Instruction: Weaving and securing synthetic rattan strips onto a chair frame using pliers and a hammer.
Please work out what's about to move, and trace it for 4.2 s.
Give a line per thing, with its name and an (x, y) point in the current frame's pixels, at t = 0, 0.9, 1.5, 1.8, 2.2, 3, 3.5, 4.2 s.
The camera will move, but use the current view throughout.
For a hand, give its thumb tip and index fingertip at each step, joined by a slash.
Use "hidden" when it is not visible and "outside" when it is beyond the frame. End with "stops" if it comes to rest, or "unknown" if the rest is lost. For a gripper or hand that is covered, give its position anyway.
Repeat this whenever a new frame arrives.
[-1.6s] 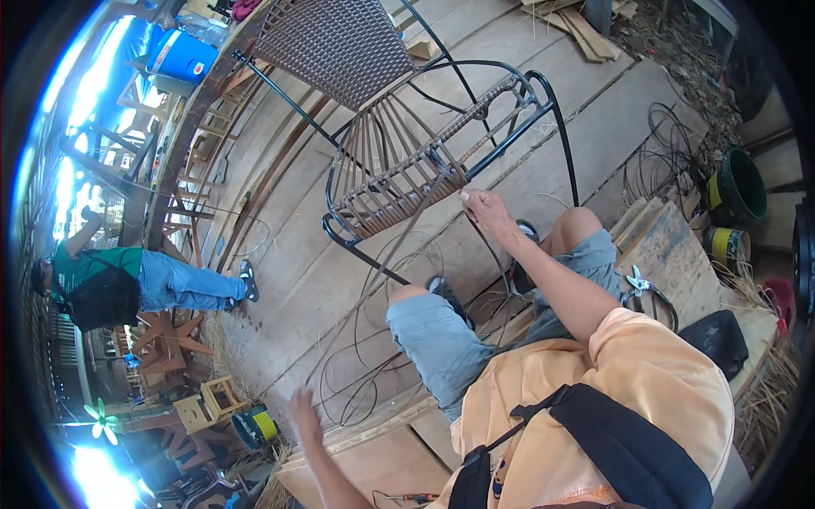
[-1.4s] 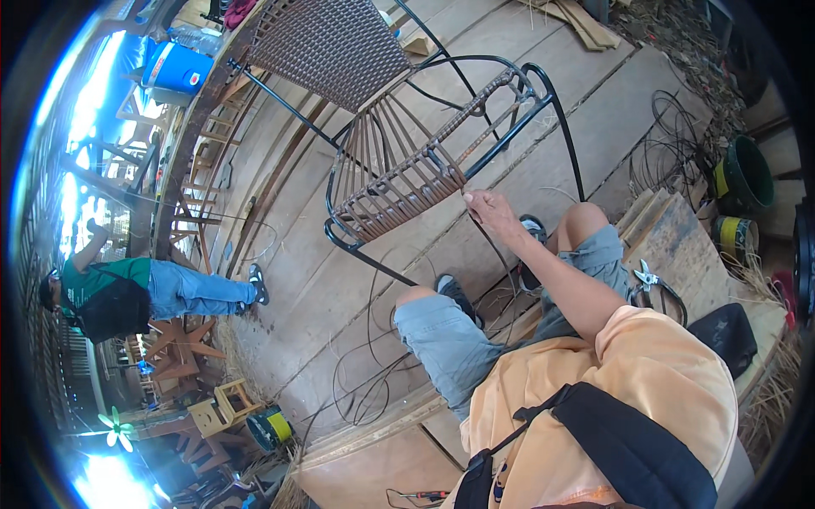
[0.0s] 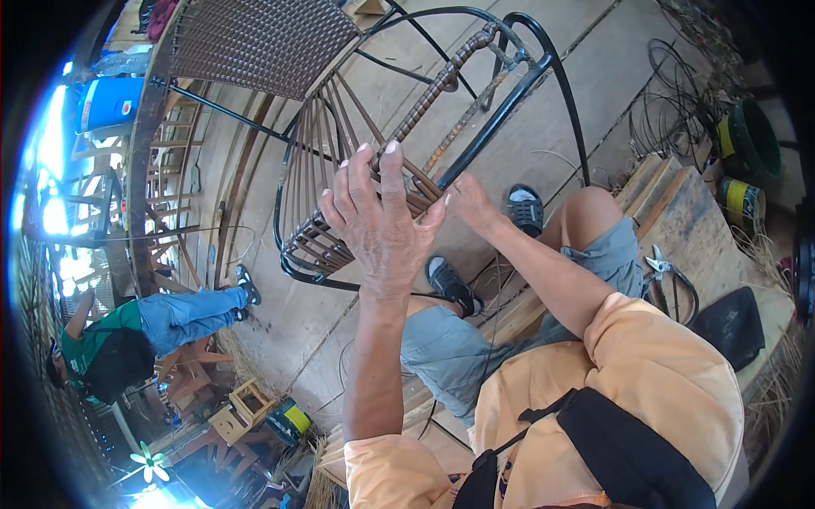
metal chair frame with brown weave: (341, 117) (339, 116) (331, 123) (330, 125) (335, 124) (331, 127) (329, 131) (339, 139)
long brown synthetic rattan strip: (448, 193) (465, 208) (477, 169) (500, 188) (453, 159) (452, 162) (499, 173) (481, 200)
left hand: (440, 201)/(397, 147) (438, 207)/(422, 160) (445, 189)/(409, 151) (448, 193)/(392, 146) (394, 200)/(349, 176) (373, 189)/(362, 164) (410, 208)/(445, 183) (390, 193)/(420, 173)
right hand: (436, 179)/(432, 185) (440, 148)/(425, 140) (504, 220)/(468, 228) (501, 218)/(500, 216) (453, 172)/(471, 185) (450, 176)/(468, 187) (495, 192)/(489, 183) (472, 208)/(480, 224)

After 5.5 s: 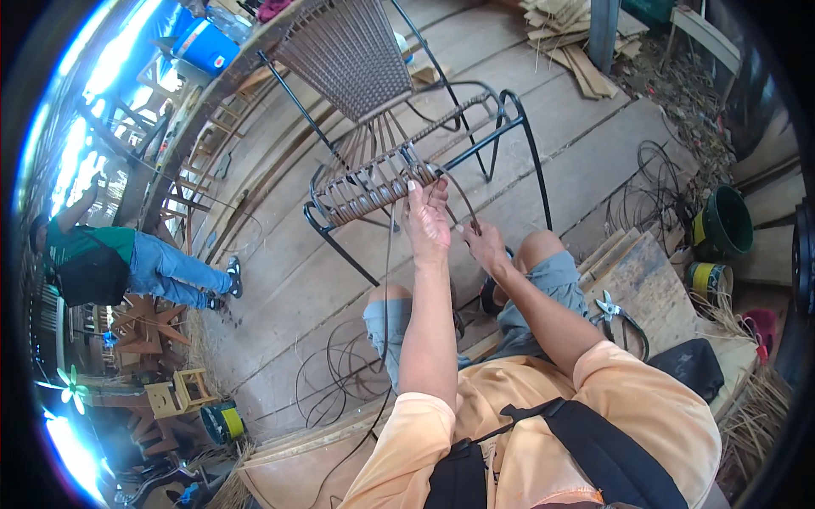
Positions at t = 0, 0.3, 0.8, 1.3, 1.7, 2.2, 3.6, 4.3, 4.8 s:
long brown synthetic rattan strip: (471, 219) (482, 224) (489, 235) (588, 176) (494, 137) (450, 145) (488, 226) (489, 175) (477, 150)
right hand: (460, 227)/(466, 233) (470, 233)/(477, 244) (488, 244)/(494, 249) (690, 173)/(690, 174) (450, 168)/(445, 159) (426, 167)/(434, 163) (482, 239)/(483, 257) (496, 172)/(492, 173) (467, 184)/(459, 174)

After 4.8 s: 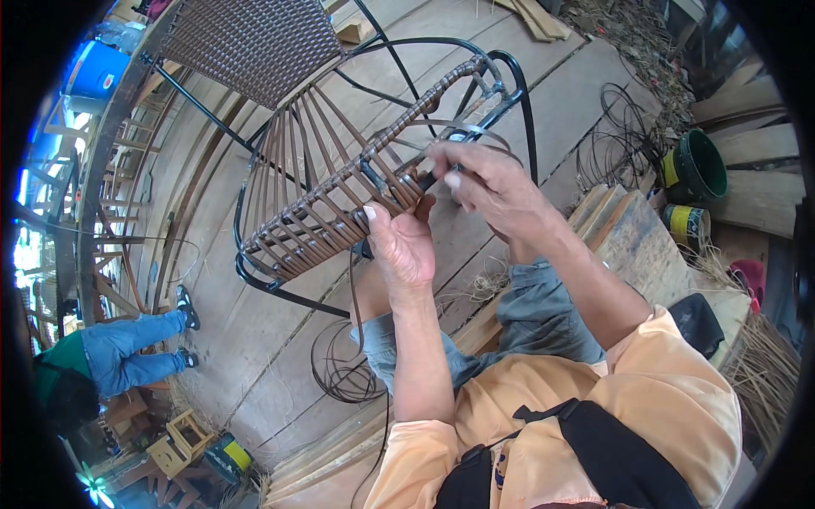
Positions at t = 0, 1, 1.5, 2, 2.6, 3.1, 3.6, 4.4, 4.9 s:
long brown synthetic rattan strip: (461, 130) (425, 117) (454, 167) (436, 141) (505, 119) (447, 135) (460, 132) (460, 132) (448, 143)
right hand: (452, 180)/(439, 168) (458, 161)/(438, 135) (460, 181)/(462, 164) (482, 153)/(459, 137) (535, 101)/(531, 101) (472, 133)/(472, 119) (489, 178)/(487, 159) (439, 182)/(429, 171) (426, 199)/(425, 199)

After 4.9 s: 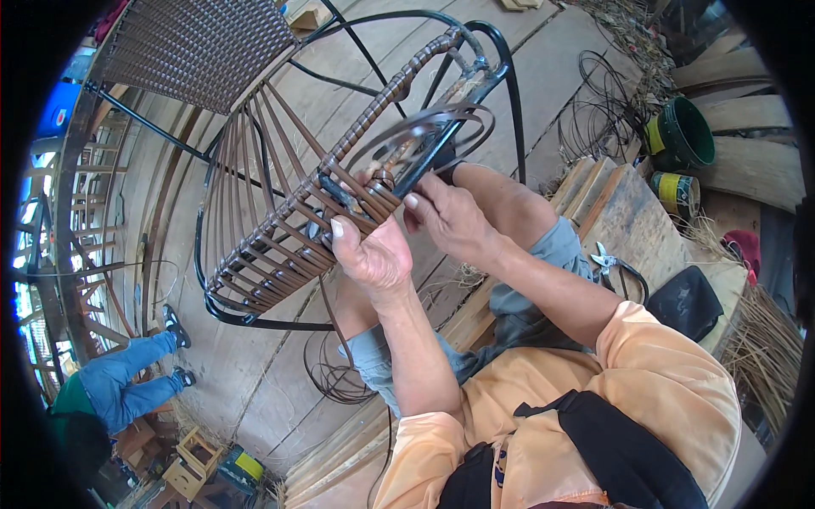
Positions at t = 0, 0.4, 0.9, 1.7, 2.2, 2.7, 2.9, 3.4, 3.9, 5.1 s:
long brown synthetic rattan strip: (420, 130) (417, 153) (415, 144) (413, 200) (418, 230) (398, 228) (376, 230) (384, 239) (383, 252) (373, 247)
left hand: (333, 225)/(332, 170) (358, 233)/(350, 179) (344, 227)/(358, 169) (342, 224)/(354, 179) (414, 255)/(444, 241) (378, 426)/(387, 429) (391, 471)/(398, 473) (383, 464)/(357, 469) (370, 440)/(371, 442) (317, 467)/(304, 466)
right hand: (401, 199)/(400, 197) (404, 213)/(414, 232) (405, 200)/(386, 193) (423, 211)/(424, 238) (447, 226)/(448, 237) (420, 243)/(413, 257) (397, 263)/(394, 269) (384, 263)/(387, 278) (387, 261)/(379, 270) (371, 277)/(365, 292)

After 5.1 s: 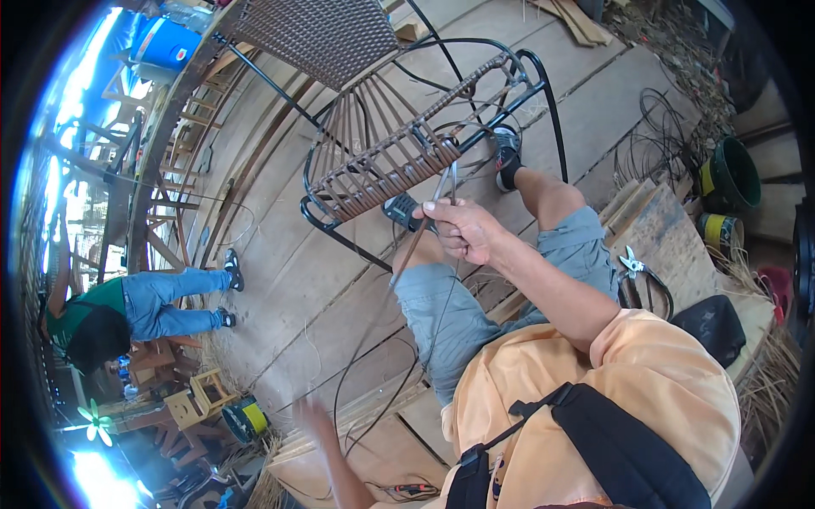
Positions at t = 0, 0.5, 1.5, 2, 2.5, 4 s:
left hand: (322, 411)/(310, 407) (357, 406)/(355, 407) (327, 402)/(320, 401) (352, 362)/(350, 364) (417, 251)/(412, 246) (295, 411)/(293, 413)

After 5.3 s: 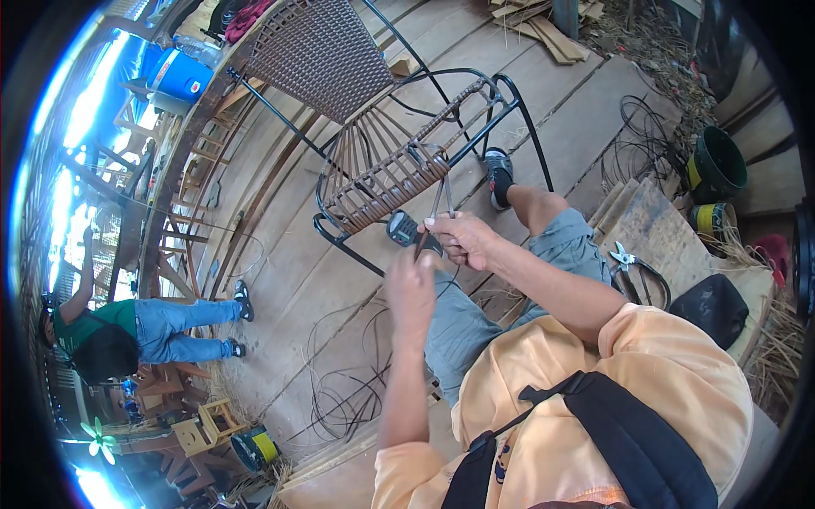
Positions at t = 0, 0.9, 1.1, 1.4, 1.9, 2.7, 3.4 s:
metal chair frame with brown weave: (372, 134) (376, 135) (376, 139) (377, 138) (381, 149) (393, 152) (378, 159)
long brown synthetic rattan strip: (430, 223) (483, 207) (487, 213) (477, 222) (435, 248) hidden hidden
left hand: (419, 266)/(412, 261) (393, 284)/(386, 268) (398, 236)/(392, 217) (410, 227)/(395, 206) (355, 145)/(354, 135) (363, 115)/(367, 103) (358, 113)/(367, 100)
right hand: (429, 221)/(426, 231) (492, 226)/(496, 239) (503, 235)/(510, 239) (495, 226)/(494, 223) (427, 89)/(413, 86) (398, 92)/(379, 95) (405, 90)/(393, 88)

